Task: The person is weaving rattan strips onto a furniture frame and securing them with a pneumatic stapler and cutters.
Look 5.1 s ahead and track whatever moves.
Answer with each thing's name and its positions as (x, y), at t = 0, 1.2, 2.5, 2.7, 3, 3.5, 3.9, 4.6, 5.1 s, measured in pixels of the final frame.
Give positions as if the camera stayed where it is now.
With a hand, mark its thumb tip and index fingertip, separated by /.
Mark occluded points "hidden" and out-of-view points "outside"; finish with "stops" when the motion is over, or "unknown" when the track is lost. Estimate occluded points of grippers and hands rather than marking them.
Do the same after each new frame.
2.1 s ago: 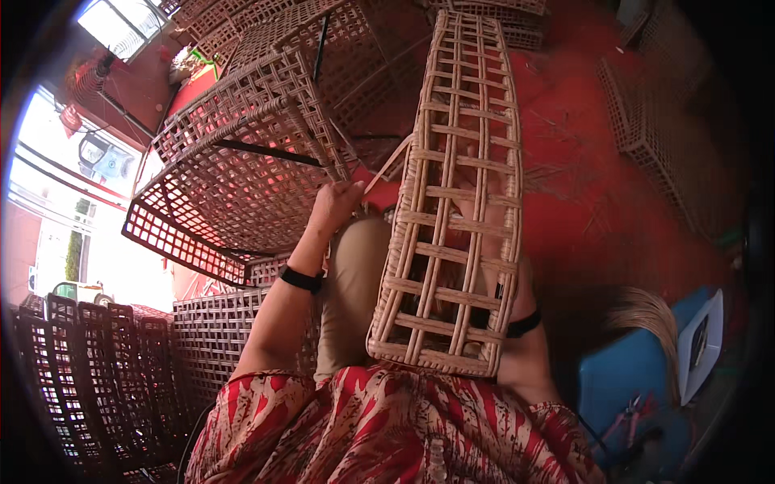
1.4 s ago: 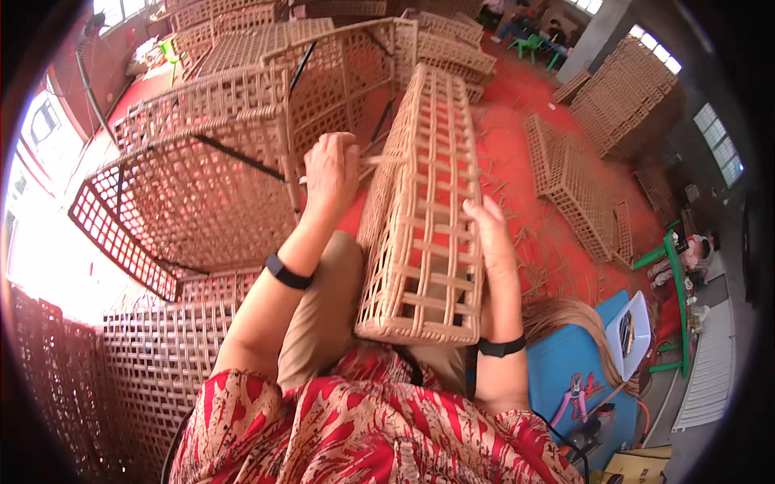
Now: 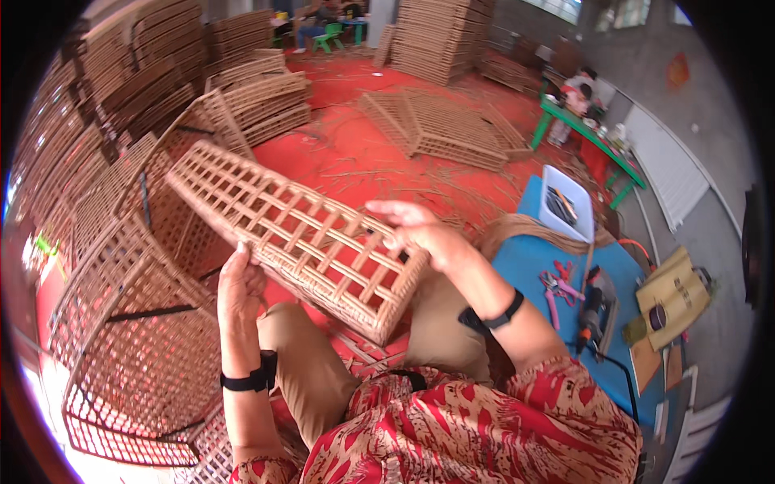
woven rattan furniture panel: (297, 240) (323, 215) (334, 239) (354, 235) (336, 238) (294, 242) (298, 245) (285, 246) (289, 246)
grey pneumatic stapler: (595, 309) (595, 309) (595, 309) (595, 309) (588, 299) (601, 288) (365, 257) (235, 284) (244, 281)
short rattan strip end: (243, 249) (318, 199) (307, 241) (323, 231) (324, 232) (327, 234) (332, 230) (343, 225) (347, 222)
left hand: (240, 243)/(250, 261) (317, 187)/(331, 197) (304, 238)/(316, 234) (316, 232)/(330, 231) (317, 245)/(328, 244) (325, 234)/(338, 237) (333, 231)/(348, 235) (342, 231)/(357, 226) (345, 230)/(359, 223)
right hand: (392, 242)/(369, 209) (415, 156)/(411, 156) (540, 154)/(536, 145) (582, 248)/(583, 239) (586, 298)/(599, 295) (609, 282)/(616, 265) (502, 226)/(503, 211) (412, 226)/(417, 212) (404, 220)/(415, 208)

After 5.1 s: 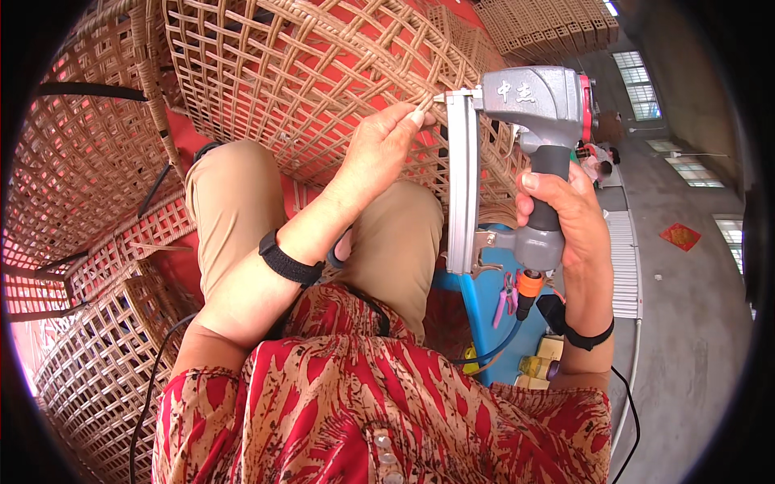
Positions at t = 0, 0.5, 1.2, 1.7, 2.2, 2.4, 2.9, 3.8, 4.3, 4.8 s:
woven rattan furniture panel: (329, 82) (330, 90) (334, 93) (344, 98) (411, 139) (401, 131) (399, 102) (354, 86) (347, 89) (347, 89)
grey pneumatic stapler: (523, 157) (511, 156) (521, 134) (531, 144) (554, 282) (529, 318) (517, 335) stops
pink-handled cutters: (505, 298) (505, 298) (505, 298) (505, 298) (505, 298) (505, 298) (485, 284) (563, 193) (374, 106) (396, 153)
short rattan strip end: (423, 109) (423, 109) (421, 110) (409, 108) (362, 74) (345, 63) (328, 60) (352, 65) (349, 73) (346, 82)
left hand: (417, 116)/(430, 119) (419, 118)/(432, 125) (417, 118)/(429, 125) (404, 114)/(416, 121) (350, 88)/(360, 101) (339, 61)/(348, 75) (331, 55)/(326, 76) (345, 70)/(348, 83) (333, 98)/(343, 101) (345, 105)/(338, 117)
right hand: (525, 177)/(530, 171) (525, 169)/(530, 159) (531, 152)/(536, 144) (515, 160)/(519, 150) (553, 289)/(553, 267) (521, 317)/(532, 307) (476, 293)/(485, 292) (553, 221)/(545, 201) (371, 137)/(377, 107) (347, 171)/(353, 117)

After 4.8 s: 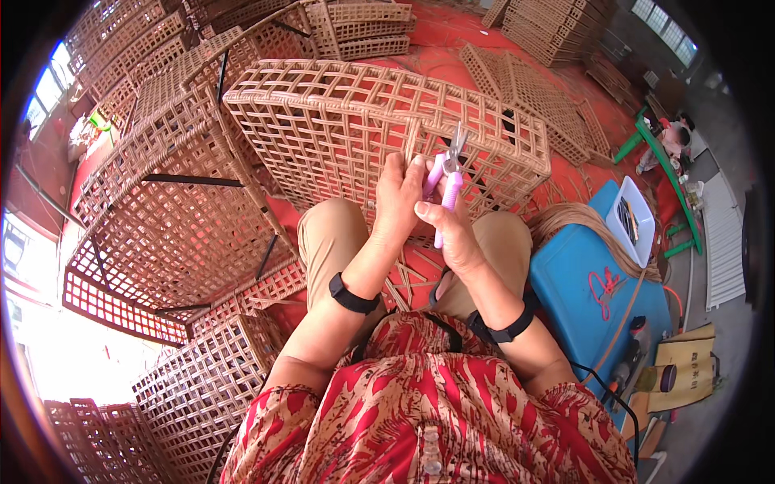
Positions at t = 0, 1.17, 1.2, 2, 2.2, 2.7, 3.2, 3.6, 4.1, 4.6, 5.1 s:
woven rattan furniture panel: (387, 133) (387, 133) (387, 133) (396, 143) (402, 141) (411, 147) (387, 146) (379, 143) (391, 148) (404, 141) (402, 143)
pink-handled cutters: (447, 175) (449, 130) (448, 130) (552, 154) (611, 256) (604, 296) stops
short rattan strip end: (412, 139) (405, 116) (402, 116) hidden hidden hidden hidden hidden hidden hidden hidden
left hand: (417, 158)/(416, 169) (391, 107)/(403, 121) (387, 112)/(398, 126) (421, 122)/(423, 91) (424, 128)/(428, 100) (417, 131)/(416, 111) (462, 146)/(469, 125) (468, 149)/(470, 131) (319, 108)/(318, 82) (306, 107)/(306, 85) (291, 93)/(288, 72)
right hand: (422, 204)/(424, 164) (468, 150)/(472, 123) (468, 150)/(471, 124) (532, 174)/(554, 139) (595, 262)/(623, 245) (562, 206)/(575, 186) (483, 150)/(481, 127) (488, 156)/(489, 131) (511, 158)/(515, 138) (535, 142)/(545, 126) (536, 124)/(531, 124)

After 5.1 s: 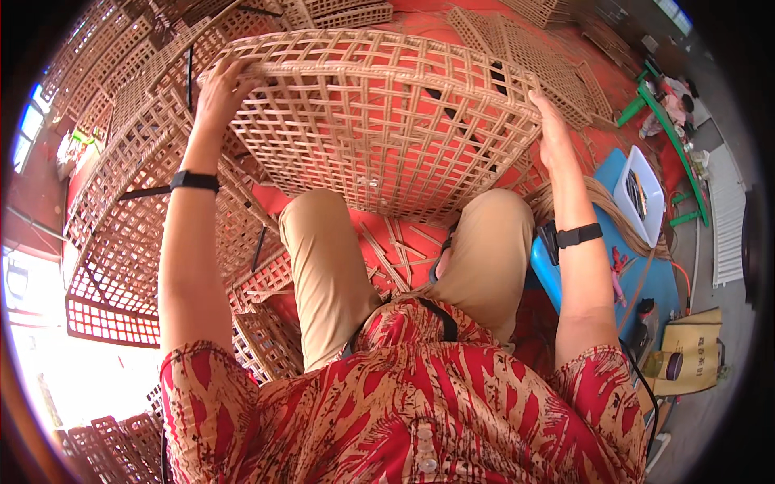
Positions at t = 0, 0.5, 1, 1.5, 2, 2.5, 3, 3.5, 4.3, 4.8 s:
woven rattan furniture panel: (378, 121) (374, 127) (373, 131) (368, 130) (407, 120) (383, 83) (353, 152) (378, 166) (382, 173) (388, 189)
left hand: (256, 80)/(251, 58) (261, 63)/(258, 47) (260, 61)/(249, 50) (186, 65)/(181, 72) (253, 2)/(276, 10) unknown
right hand: (534, 90)/(528, 90) (540, 86)/(529, 87) (531, 74)/(521, 74) (544, 80)/(533, 76) (606, 120)/(598, 118) (560, 97)/(545, 101) (512, 116)/(503, 120) (512, 178)/(522, 145) (587, 191)/(587, 166) (592, 194)/(591, 170)

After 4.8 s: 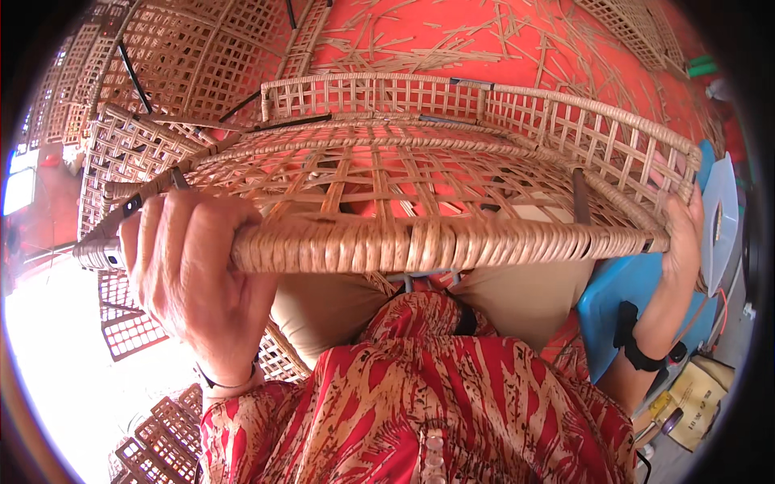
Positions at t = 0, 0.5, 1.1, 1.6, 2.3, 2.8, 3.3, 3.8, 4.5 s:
woven rattan furniture panel: (400, 175) (481, 41) outside (450, 24) (412, 34) (424, 37) (426, 23) (417, 27) (415, 25)
bunch of long rattan strips: hidden hidden hidden (670, 335) (670, 335) (670, 335) (670, 335) (680, 301) (658, 312)
right hand: (667, 189)/(670, 151) (643, 130)/(634, 91) (515, 88)/(528, 62) (300, 114)/(299, 104) (544, 131)/(546, 126) (667, 165)/(665, 150) (671, 170)/(666, 166) (696, 239)/(701, 233) (702, 270)/(709, 251)

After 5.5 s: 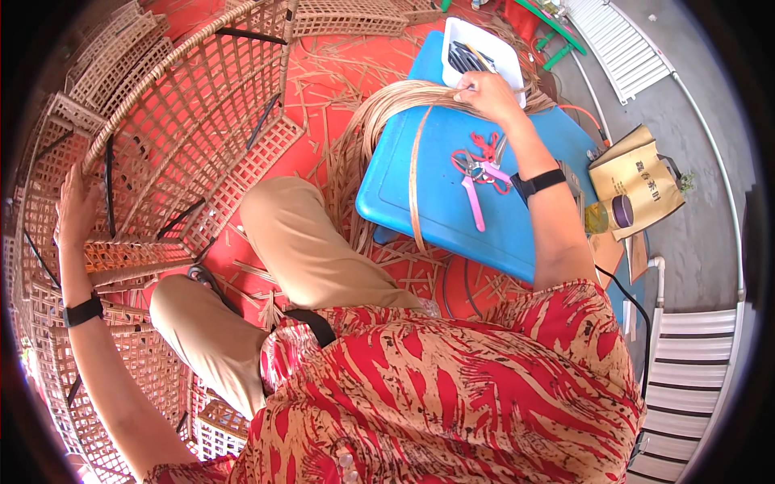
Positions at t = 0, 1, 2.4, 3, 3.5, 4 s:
woven rattan furniture panel: (196, 143) (168, 133) (83, 195) stops
bunch of long rattan strips: (418, 151) (100, 61) hidden hidden (48, 299) (63, 259)
left hand: (92, 187)/(75, 162) (96, 165)/(76, 152) (63, 145)/(96, 132) unknown
right hand: (461, 94)/(461, 89) (352, 5)/(358, 24) outside/(313, 23) outside (435, 15)/(439, 3) (136, 183)/(158, 203)

